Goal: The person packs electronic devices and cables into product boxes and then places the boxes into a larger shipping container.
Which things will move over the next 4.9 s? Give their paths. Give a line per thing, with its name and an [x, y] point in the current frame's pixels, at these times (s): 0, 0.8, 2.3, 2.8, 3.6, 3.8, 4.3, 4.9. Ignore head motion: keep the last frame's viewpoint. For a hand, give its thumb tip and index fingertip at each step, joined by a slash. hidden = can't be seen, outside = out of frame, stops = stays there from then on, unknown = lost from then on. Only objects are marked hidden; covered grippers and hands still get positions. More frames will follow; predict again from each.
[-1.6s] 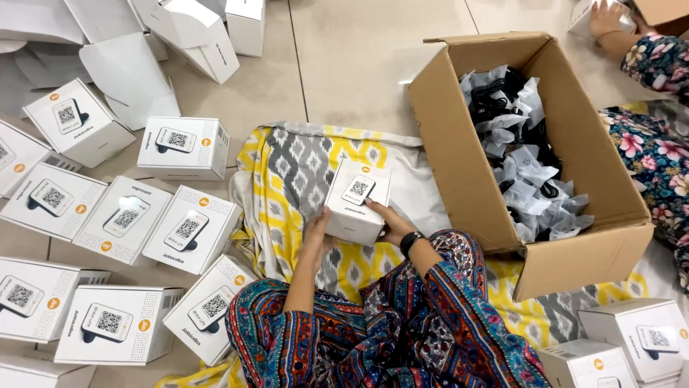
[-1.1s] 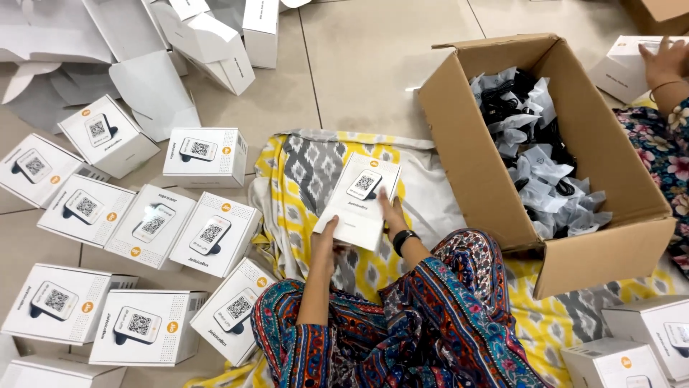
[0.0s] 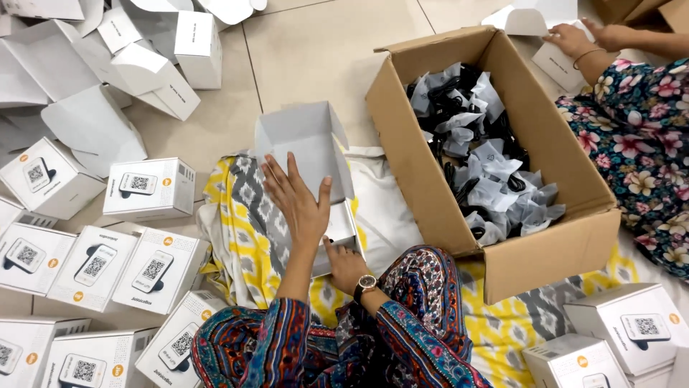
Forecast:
coiled black cable: hidden hidden hidden hidden [462, 183] [464, 178] [500, 147] [323, 225]
power adapter in translucent wrap: hidden hidden hidden hidden hidden [486, 189] [485, 180] [390, 168]
left hand: [326, 180]/[292, 157] [327, 237]/[321, 213] [336, 237]/[325, 244] [423, 187]/[417, 186] [457, 209]/[458, 197] [457, 195]/[453, 192] [475, 165]/[482, 141] [312, 242]/[314, 220]
right hand: [329, 278]/[328, 237] [331, 268]/[331, 253] [329, 275]/[327, 265] [453, 168]/[463, 157] [475, 181]/[476, 169] [476, 182]/[480, 168] [471, 168]/[477, 174] [386, 176]/[395, 157]

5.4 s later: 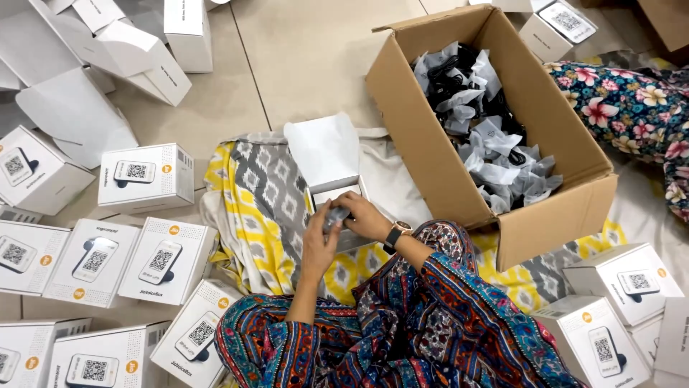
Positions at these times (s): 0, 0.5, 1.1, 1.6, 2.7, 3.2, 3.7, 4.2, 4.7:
coiled black cable: [326, 224] hidden hidden [340, 216] [342, 216] hidden hidden hidden hidden
power adapter in translucent wrap: [337, 216] [328, 213] [324, 220] [331, 216] [340, 224] stops
left hand: [338, 220]/[328, 200] [327, 222]/[314, 204] [333, 231]/[311, 209] [326, 224]/[325, 212] [330, 233]/[331, 221] [328, 231]/[330, 215] [333, 226]/[339, 213] [342, 239]/[336, 222] [331, 230]/[334, 217]
right hand: [345, 221]/[332, 205] [329, 214]/[329, 215] [330, 217]/[329, 217] [353, 229]/[348, 205] [350, 226]/[351, 220] [350, 226]/[347, 210] [351, 226]/[350, 217] [350, 230]/[346, 214] [353, 228]/[347, 203]

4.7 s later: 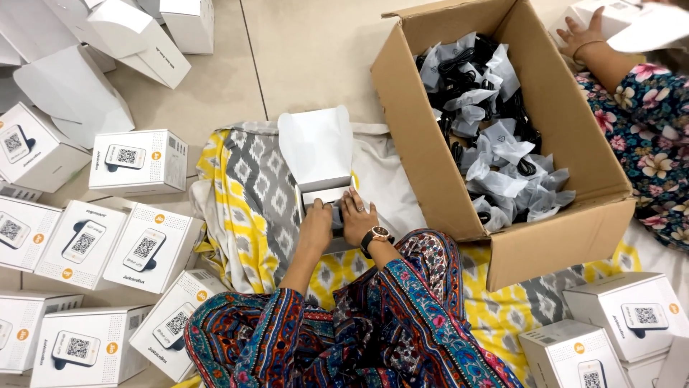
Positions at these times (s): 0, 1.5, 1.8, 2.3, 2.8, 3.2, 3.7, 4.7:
power adapter in translucent wrap: [337, 216] [330, 207] [327, 205] hidden hidden hidden hidden hidden
left hand: [323, 224]/[328, 211] [331, 239]/[325, 227] [323, 223]/[318, 222] [325, 218]/[322, 192] [328, 230]/[323, 187] [314, 213]/[318, 184] [329, 213]/[307, 182] [321, 226]/[308, 207]
right hand: [347, 222]/[344, 196] [343, 217]/[341, 191] [335, 223]/[334, 200] [338, 220]/[335, 198] [341, 222]/[336, 199] [338, 220]/[331, 197] [339, 217]/[330, 194] [342, 228]/[342, 218]

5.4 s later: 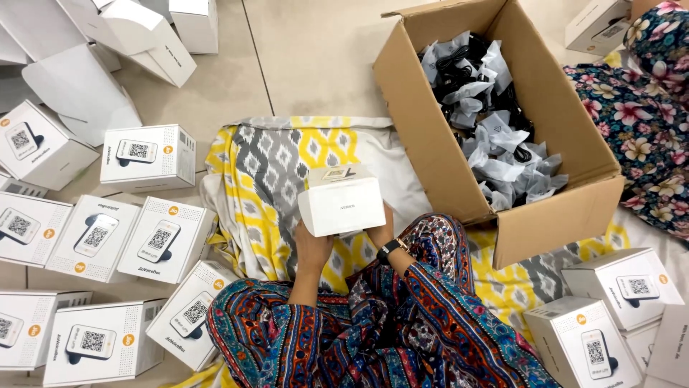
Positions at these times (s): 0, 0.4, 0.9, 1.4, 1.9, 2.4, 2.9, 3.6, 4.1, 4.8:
white product box with QR code picture: [342, 203] [346, 199] [335, 187] [338, 199] [338, 201] [338, 195] [350, 193] [414, 170] [669, 354] [620, 344]
left hand: [329, 228]/[327, 214] [314, 241]/[319, 239] [337, 208]/[302, 181] [341, 220]/[316, 232] [346, 233]/[317, 222] [336, 233]/[312, 223] [334, 226]/[315, 223] [404, 222]/[389, 196] [630, 377]/[605, 312] [521, 312]/[517, 284]
right hand: [361, 208]/[363, 199] [377, 209]/[373, 199] [352, 184]/[360, 164] [358, 207]/[374, 205] [356, 215]/[365, 209] [356, 224]/[371, 212] [378, 202]/[368, 220] [472, 219]/[484, 197] outside [583, 295]/[600, 282]

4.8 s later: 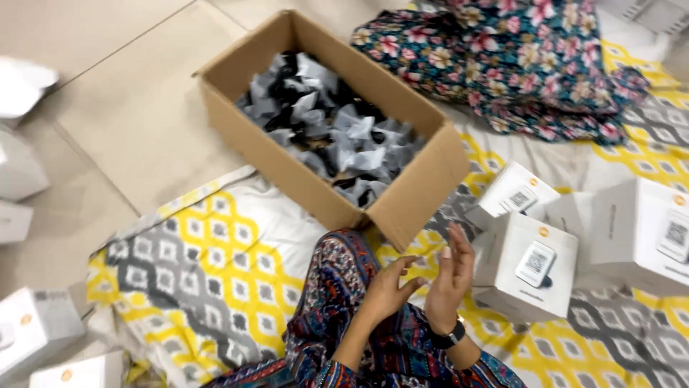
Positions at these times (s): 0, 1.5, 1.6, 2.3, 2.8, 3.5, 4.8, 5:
white product box with QR code picture: [78, 374] [64, 332] [131, 293] [222, 259] [213, 254] [245, 275] [224, 262] [235, 258]
left hand: [423, 281]/[413, 256] [64, 387]/outside [96, 348]/[56, 351] [224, 285]/[203, 283] [210, 284]/[200, 280] [187, 304]/[218, 291] [217, 306]/[230, 294] [222, 302]/[230, 300]
right hand: [449, 250]/[456, 232] [148, 288]/[150, 284] [216, 276]/[210, 269] [257, 247]/[259, 253] [254, 243]/[259, 247] [226, 248]/[232, 217] [258, 314]/[250, 299] [258, 294]/[257, 283]

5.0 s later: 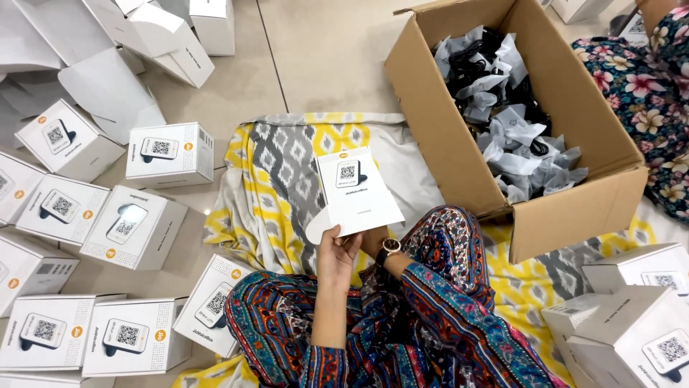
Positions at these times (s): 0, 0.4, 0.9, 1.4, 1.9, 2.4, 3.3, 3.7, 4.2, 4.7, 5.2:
white product box with QR code picture: [355, 196] [344, 197] [340, 196] [337, 191] [334, 193] [337, 191] [343, 180] [344, 190] stops
left hand: [337, 225]/[341, 228] [319, 169]/[310, 147] [340, 198]/[324, 167] [331, 204]/[334, 202] [339, 213]/[339, 214] [343, 196]/[346, 197] [362, 170]/[364, 165] [489, 151]/[487, 143] [469, 178]/[467, 167] [466, 166]/[460, 158] [466, 146]/[456, 141]
right hand: [348, 239]/[349, 230] [343, 244]/[340, 204] [345, 244]/[345, 202] [342, 235]/[345, 218] [350, 228]/[349, 219] [351, 227]/[348, 218] [358, 217]/[354, 208] [495, 137]/[500, 132] [477, 159]/[478, 147] [487, 154]/[500, 148] [496, 154]/[499, 148]

